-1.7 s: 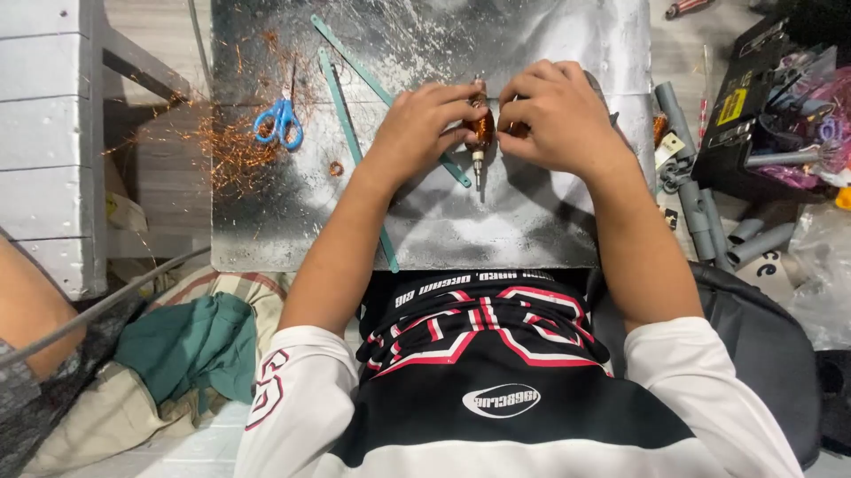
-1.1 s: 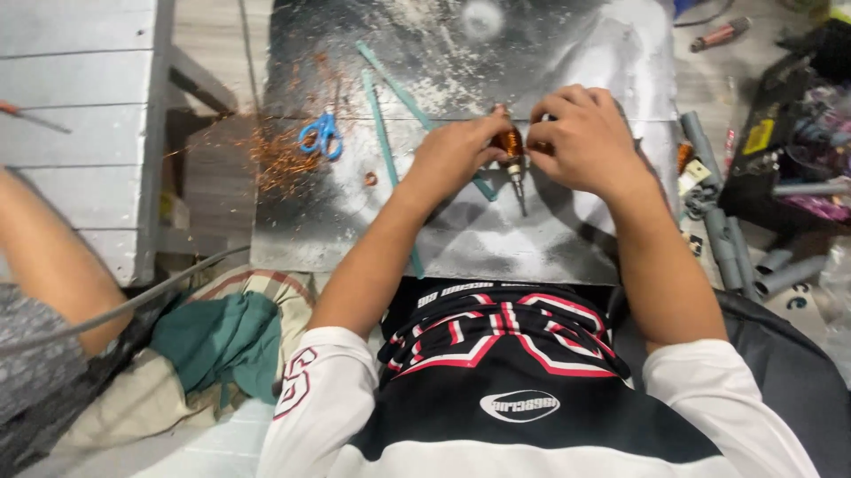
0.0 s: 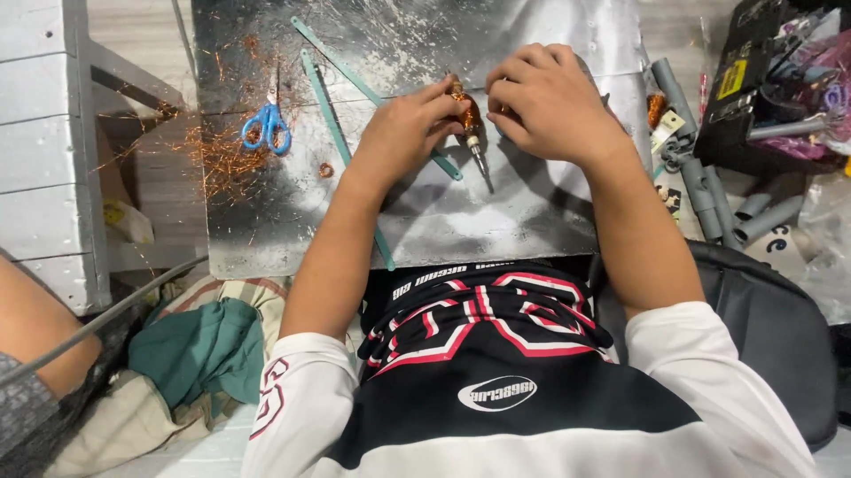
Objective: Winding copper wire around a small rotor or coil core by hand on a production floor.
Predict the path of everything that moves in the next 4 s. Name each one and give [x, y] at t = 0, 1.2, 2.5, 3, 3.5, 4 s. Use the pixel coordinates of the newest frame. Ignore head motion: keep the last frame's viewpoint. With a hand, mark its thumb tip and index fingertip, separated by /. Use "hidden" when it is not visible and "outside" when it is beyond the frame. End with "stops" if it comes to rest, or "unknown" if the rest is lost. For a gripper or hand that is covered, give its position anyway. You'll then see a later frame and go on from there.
left hand: [461, 128]/[463, 113] [465, 155]/[480, 117] [454, 128]/[481, 105] [453, 129]/[481, 103] [462, 127]/[486, 97] [465, 124]/[487, 97]

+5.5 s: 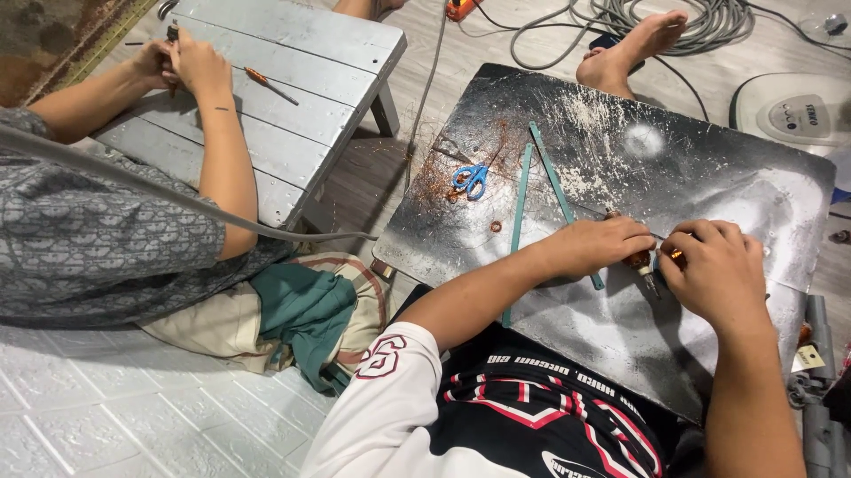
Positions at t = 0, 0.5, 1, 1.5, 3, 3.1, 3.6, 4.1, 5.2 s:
small rotor with copper windings: [637, 258] [637, 258] [637, 258] [635, 258] [651, 243] [653, 243] [657, 250] stops
blue spool of copper wire: [681, 255] [680, 254] [682, 256] hidden [675, 272] stops
left hand: [621, 255]/[651, 244] [619, 255]/[653, 242] [619, 254]/[652, 244] [624, 255]/[649, 243] [620, 236]/[668, 240] [622, 235]/[669, 240] [626, 235]/[676, 244] [642, 246]/[676, 247] [632, 239]/[675, 238]
right hand: [663, 254]/[665, 252] [664, 255]/[666, 253] [664, 253]/[669, 254] [664, 248]/[671, 252] [674, 247]/[669, 241] [674, 246]/[670, 240] [678, 246]/[676, 237] [681, 243]/[678, 235] [670, 256]/[675, 236]

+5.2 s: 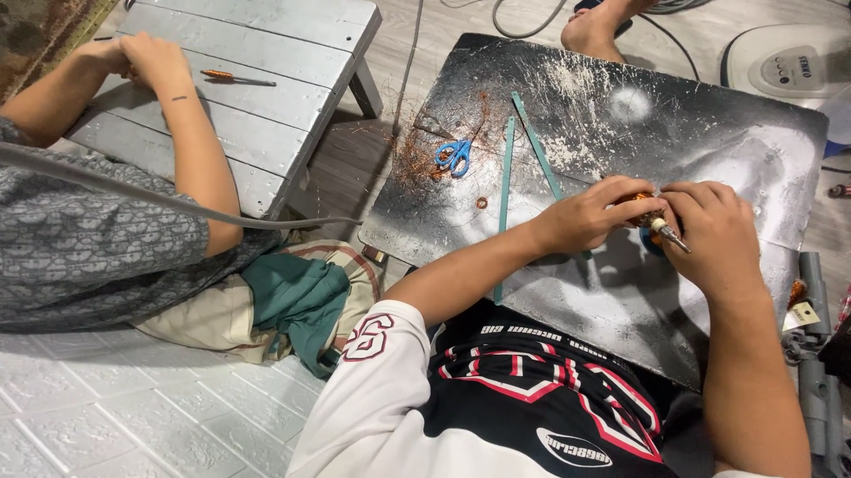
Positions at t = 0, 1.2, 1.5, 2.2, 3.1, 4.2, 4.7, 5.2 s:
small rotor with copper windings: [648, 214] [631, 223] [631, 221] [631, 216] stops
blue spool of copper wire: [661, 236] [673, 226] stops
left hand: [618, 206]/[661, 203] [619, 216]/[648, 208] [624, 218]/[648, 212] [631, 218]/[654, 207] [622, 217]/[654, 209] [634, 225]/[656, 207] stops

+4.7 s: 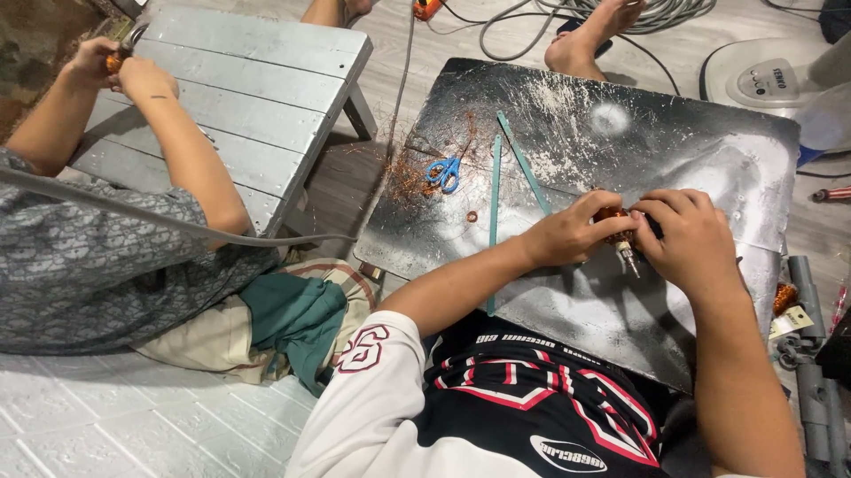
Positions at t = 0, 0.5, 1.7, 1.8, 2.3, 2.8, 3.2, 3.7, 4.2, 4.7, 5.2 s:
small rotor with copper windings: [614, 228] [616, 228] [614, 223] [614, 224] [617, 220] [614, 216] [608, 215] [611, 217] [615, 219] [616, 219] [604, 208]
left hand: [613, 232]/[635, 221] [614, 229]/[633, 215] [616, 228]/[631, 214] [617, 228]/[629, 211] [618, 223]/[631, 205] [611, 213]/[629, 202] [614, 220]/[627, 207] [612, 216]/[630, 207] [601, 212]/[630, 206] [608, 213]/[630, 204] [610, 215]/[618, 194]

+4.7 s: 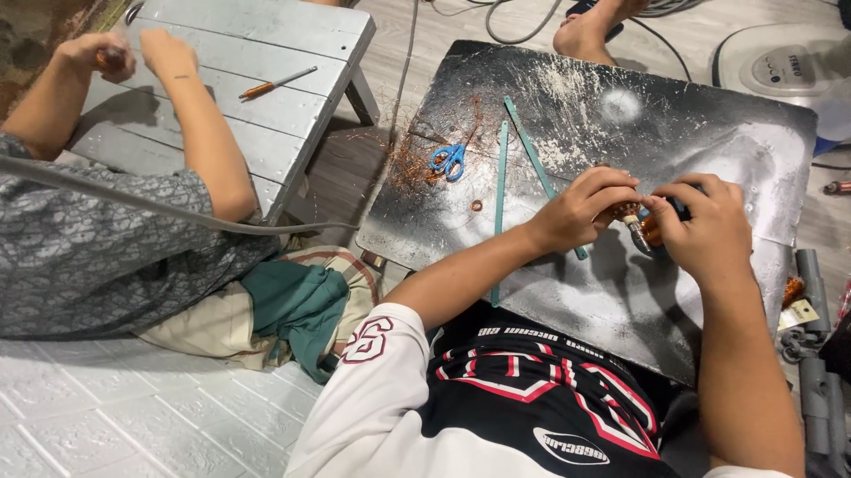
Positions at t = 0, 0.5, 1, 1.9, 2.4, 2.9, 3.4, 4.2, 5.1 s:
small rotor with copper windings: [625, 210] [614, 198] [619, 209] [613, 198] [614, 197] [614, 195] [617, 203] [619, 204] [610, 201]
blue spool of copper wire: [661, 223] [654, 221] [657, 224] [654, 226] [654, 224] [651, 226] [645, 231] stops
right hand: [652, 200]/[655, 195] [640, 200]/[648, 197] [649, 200]/[650, 194] [648, 206]/[653, 198] [647, 200]/[654, 193] [638, 199]/[645, 181] [655, 211]/[639, 191] [648, 210]/[634, 197] [637, 207]/[627, 194]

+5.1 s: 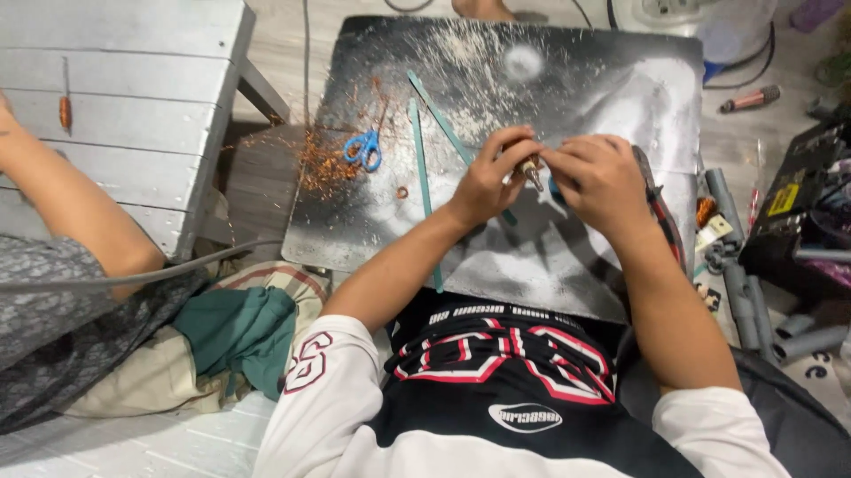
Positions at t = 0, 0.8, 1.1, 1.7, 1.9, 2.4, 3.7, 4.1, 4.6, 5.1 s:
small rotor with copper windings: [527, 163] [523, 156] [525, 152] [515, 144] [509, 143] [500, 130] [503, 130] [508, 139] [524, 141] [533, 139]
blue spool of copper wire: [564, 190] [564, 190] [564, 190] [569, 186] [580, 189] [583, 204] [574, 208] stops
left hand: [538, 161]/[543, 144] [534, 159]/[540, 139] [536, 161]/[537, 133] [536, 156]/[528, 125] [533, 153]/[524, 122] [521, 145]/[513, 112] [513, 145]/[514, 112] [525, 157]/[528, 129] [538, 159]/[542, 110] [499, 185]/[496, 136]
right hand: [553, 164]/[542, 153] [550, 175]/[543, 164] [551, 172]/[543, 161] [571, 158]/[559, 156] [590, 155]/[580, 154] [592, 148]/[613, 158] [532, 148]/[533, 128] [529, 153]/[542, 125] [528, 156]/[514, 118] [533, 162]/[527, 127]

